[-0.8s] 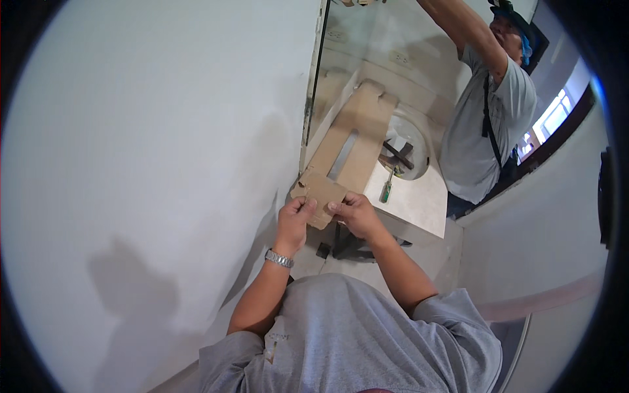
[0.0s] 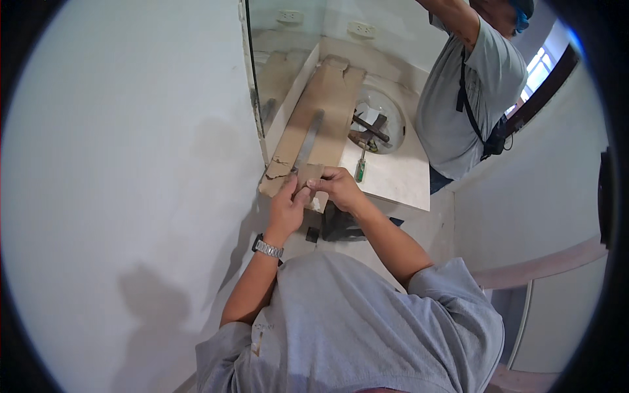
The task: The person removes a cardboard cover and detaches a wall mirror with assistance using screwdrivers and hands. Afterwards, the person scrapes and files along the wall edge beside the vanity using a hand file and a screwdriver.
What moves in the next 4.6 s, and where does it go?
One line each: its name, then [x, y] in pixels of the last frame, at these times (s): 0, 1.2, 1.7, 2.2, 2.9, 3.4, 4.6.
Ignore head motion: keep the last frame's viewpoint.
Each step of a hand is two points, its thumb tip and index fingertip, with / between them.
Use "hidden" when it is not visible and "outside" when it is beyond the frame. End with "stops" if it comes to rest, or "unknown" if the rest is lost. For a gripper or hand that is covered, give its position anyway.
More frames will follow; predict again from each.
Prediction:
small brown cardboard piece: [310, 179] [342, 198] [367, 186] [376, 195] [303, 132] [258, 113] [260, 108]
long hand file with black and yellow handle: [307, 145] [307, 145] [307, 145] [311, 147] [261, 257] [233, 215] [223, 190]
left hand: [307, 187]/[301, 175] [343, 198]/[336, 204] [354, 196]/[353, 203] [299, 181]/[291, 179] [262, 311]/[264, 312] [248, 276]/[244, 266] [227, 260]/[227, 245]
right hand: [310, 181]/[307, 180] [347, 178]/[345, 177] [367, 178]/[363, 176] [377, 185]/[375, 179] [302, 140]/[300, 144] [260, 111]/[262, 128] [260, 104]/[258, 104]

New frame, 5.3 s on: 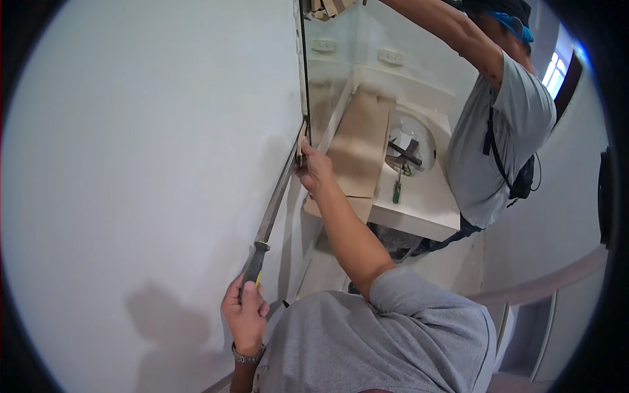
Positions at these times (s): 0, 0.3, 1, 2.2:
long hand file with black and yellow handle: [272, 211] [270, 208] [279, 205] [291, 201]
left hand: [250, 284]/[251, 273] [232, 280]/[255, 279] [245, 273]/[268, 275] [260, 271]/[281, 276]

